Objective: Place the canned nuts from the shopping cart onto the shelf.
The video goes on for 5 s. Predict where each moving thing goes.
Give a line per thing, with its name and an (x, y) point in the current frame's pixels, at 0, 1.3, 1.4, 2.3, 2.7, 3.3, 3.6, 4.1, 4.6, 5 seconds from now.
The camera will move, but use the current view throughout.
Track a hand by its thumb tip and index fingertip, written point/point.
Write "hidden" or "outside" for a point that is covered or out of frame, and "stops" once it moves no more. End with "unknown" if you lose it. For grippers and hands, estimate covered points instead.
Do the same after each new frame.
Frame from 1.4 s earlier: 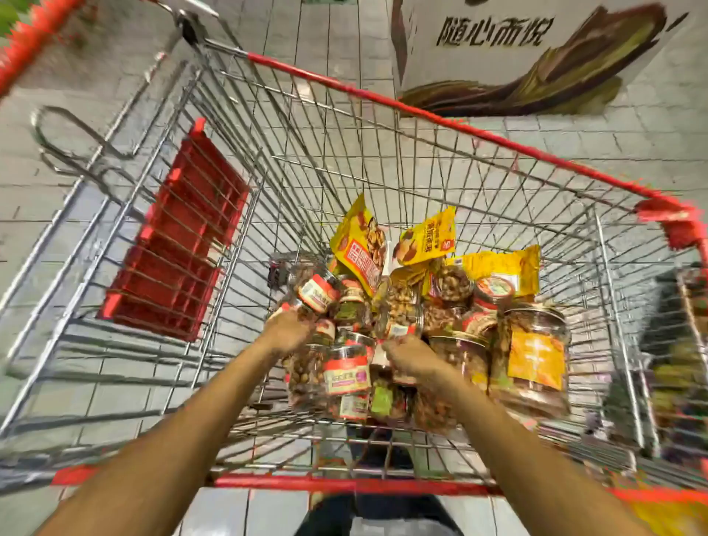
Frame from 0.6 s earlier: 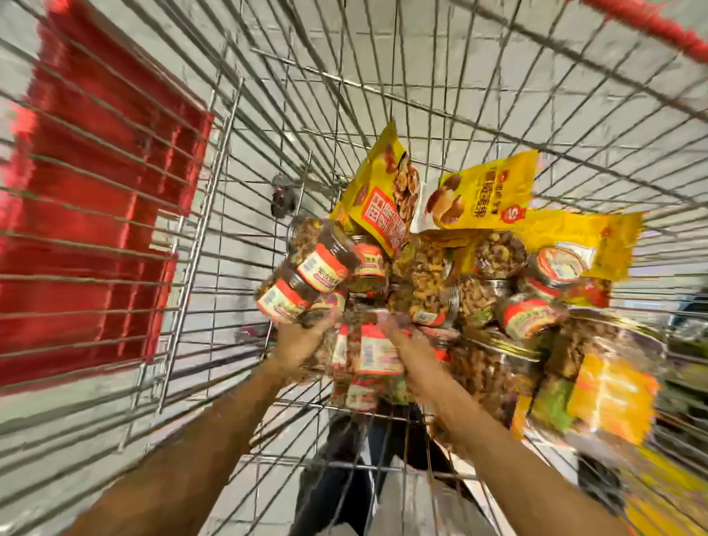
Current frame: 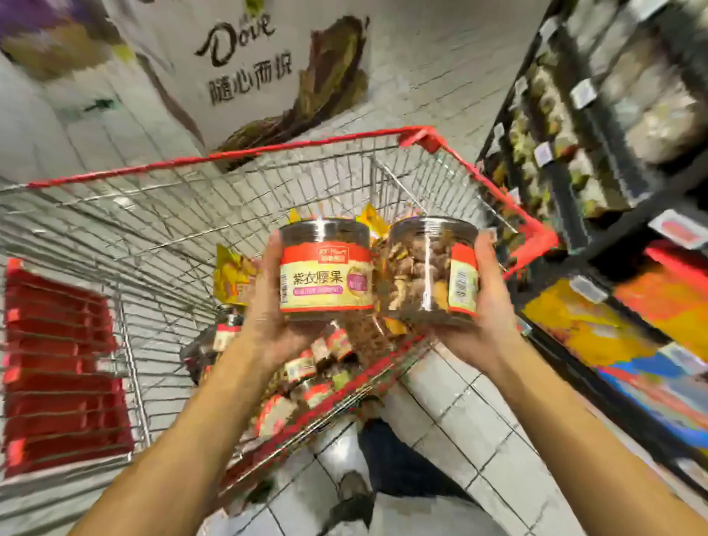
cashew jar with red and yellow label: (325, 269) outside outside outside outside outside outside outside outside outside
cashew jar with red and yellow label: (433, 271) outside outside outside outside outside outside outside stops
left hand: (286, 235)/(350, 245) outside outside outside outside outside outside outside (672, 222)/(694, 222) (501, 310)/(527, 302)
right hand: (479, 232)/(411, 252) outside outside outside outside outside outside outside outside (570, 234)/(567, 238)

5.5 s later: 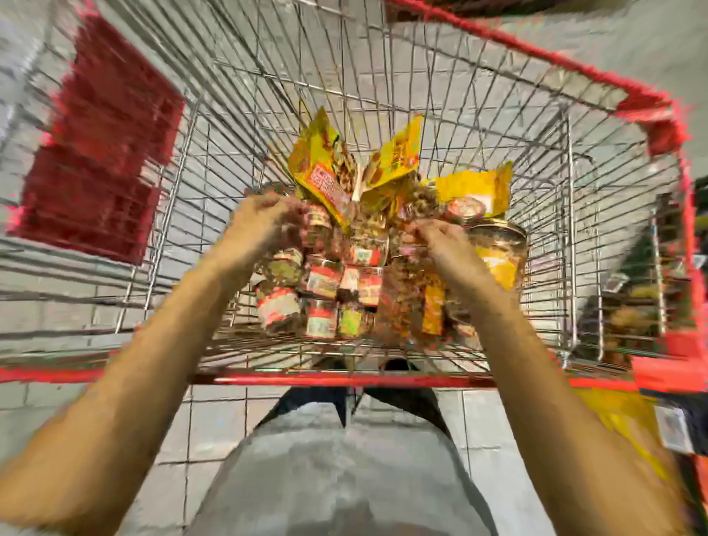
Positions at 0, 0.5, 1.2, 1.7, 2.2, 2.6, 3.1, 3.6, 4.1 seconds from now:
cashew jar with red and yellow label: hidden hidden (261, 221) (273, 195) (603, 213) outside outside outside outside
cashew jar with red and yellow label: (320, 255) (281, 204) (324, 192) (329, 179) (698, 336) outside outside outside outside
left hand: (290, 206)/(303, 207) (297, 241)/(270, 209) (262, 214)/(236, 212) (281, 184)/(279, 198) (607, 132)/(664, 226) outside outside outside outside
right hand: (411, 223)/(400, 232) (325, 231)/(320, 232) (356, 187)/(324, 198) (361, 170)/(329, 186) outside/(703, 298) outside outside outside outside

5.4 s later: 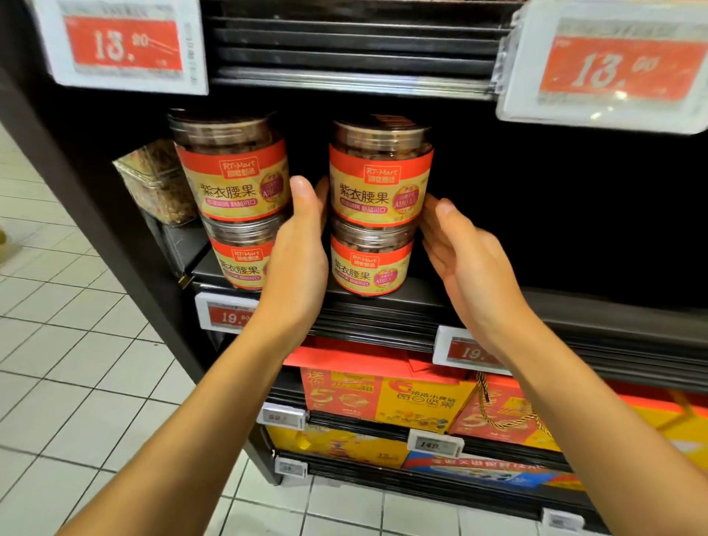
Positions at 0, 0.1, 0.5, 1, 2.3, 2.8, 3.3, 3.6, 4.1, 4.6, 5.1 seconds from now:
cashew jar with red and yellow label: (371, 256) (369, 258) (352, 257) (328, 254) stops
cashew jar with red and yellow label: (379, 174) (379, 175) (334, 172) stops
left hand: (301, 179)/(337, 171) (301, 187)/(339, 175) (289, 245)/(316, 223) (156, 300)/(211, 293) unknown
right hand: (425, 208)/(403, 202) (424, 215)/(401, 212) (415, 215)/(382, 208) (374, 250)/(347, 250) unknown

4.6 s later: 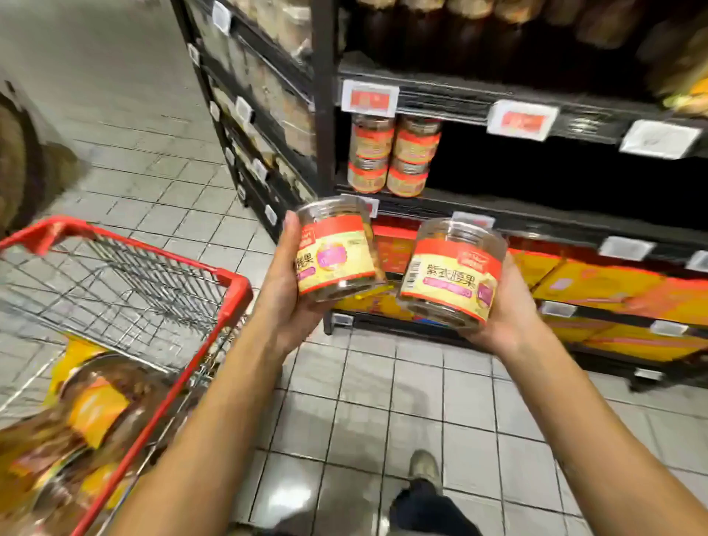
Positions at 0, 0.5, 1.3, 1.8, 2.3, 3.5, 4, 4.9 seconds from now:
cashew jar with red and yellow label: (336, 249) (485, 186) (469, 178) (489, 171) (489, 171) (455, 183) stops
cashew jar with red and yellow label: (452, 273) (539, 205) (522, 198) (504, 205) (497, 159) (466, 147) stops
left hand: (319, 215)/(371, 223) (475, 163)/(478, 176) (469, 175)/(455, 170) (519, 183)/(501, 177) (455, 140)/(473, 134) (442, 165)/(442, 157) (409, 221)/(428, 220) outside
right hand: (490, 234)/(445, 244) (570, 185)/(535, 190) (544, 180)/(517, 184) (543, 178)/(502, 188) (549, 159)/(513, 158) (495, 154)/(470, 161) (476, 213)/(459, 219) outside

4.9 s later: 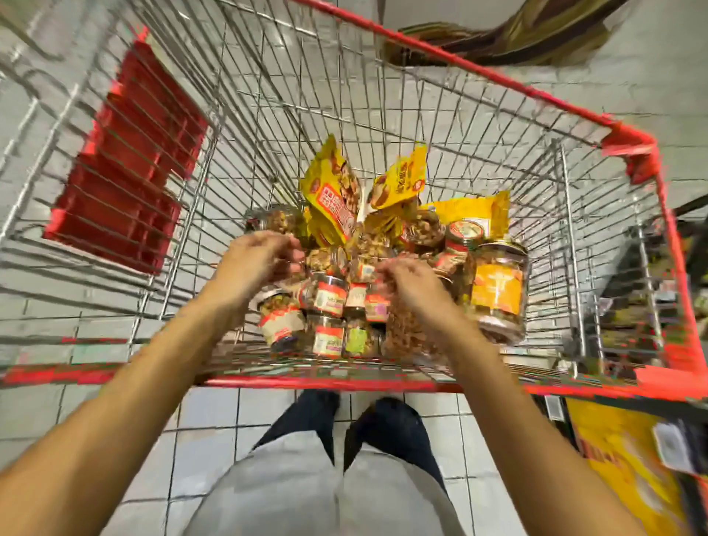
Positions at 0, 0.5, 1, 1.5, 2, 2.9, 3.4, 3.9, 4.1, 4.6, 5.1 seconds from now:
cashew jar with red and yellow label: hidden hidden hidden hidden (365, 278) outside outside outside outside outside outside
cashew jar with red and yellow label: (326, 295) (343, 284) (355, 276) (449, 231) (457, 247) outside outside outside outside outside outside

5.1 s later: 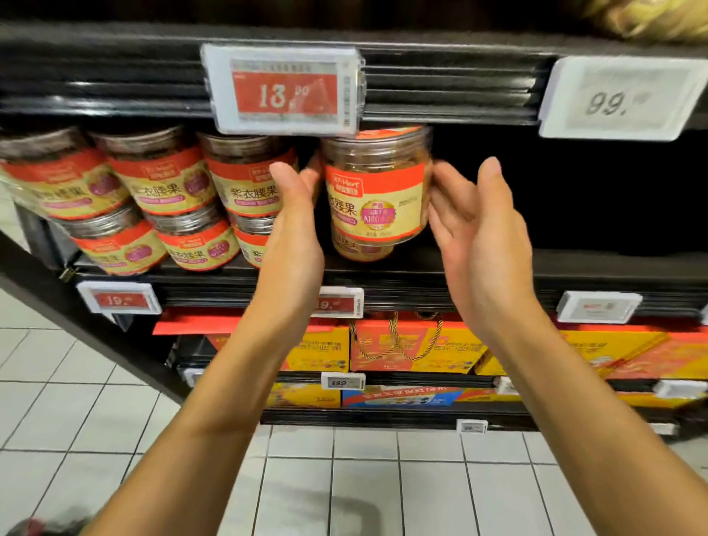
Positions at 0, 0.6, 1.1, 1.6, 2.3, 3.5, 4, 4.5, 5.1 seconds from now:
cashew jar with red and yellow label: (363, 245) (363, 245) (355, 236) (337, 244) (338, 231) hidden hidden hidden hidden
cashew jar with red and yellow label: (376, 186) (365, 168) (348, 172) (348, 172) (348, 172) hidden hidden hidden hidden
left hand: (288, 166)/(314, 161) (316, 161)/(318, 151) (297, 211)/(329, 211) (303, 216)/(315, 197) (293, 243)/(297, 223) unknown
right hand: (469, 166)/(423, 163) (425, 163)/(401, 153) (420, 198)/(399, 192) (405, 203)/(387, 193) (418, 197)/(400, 196) unknown

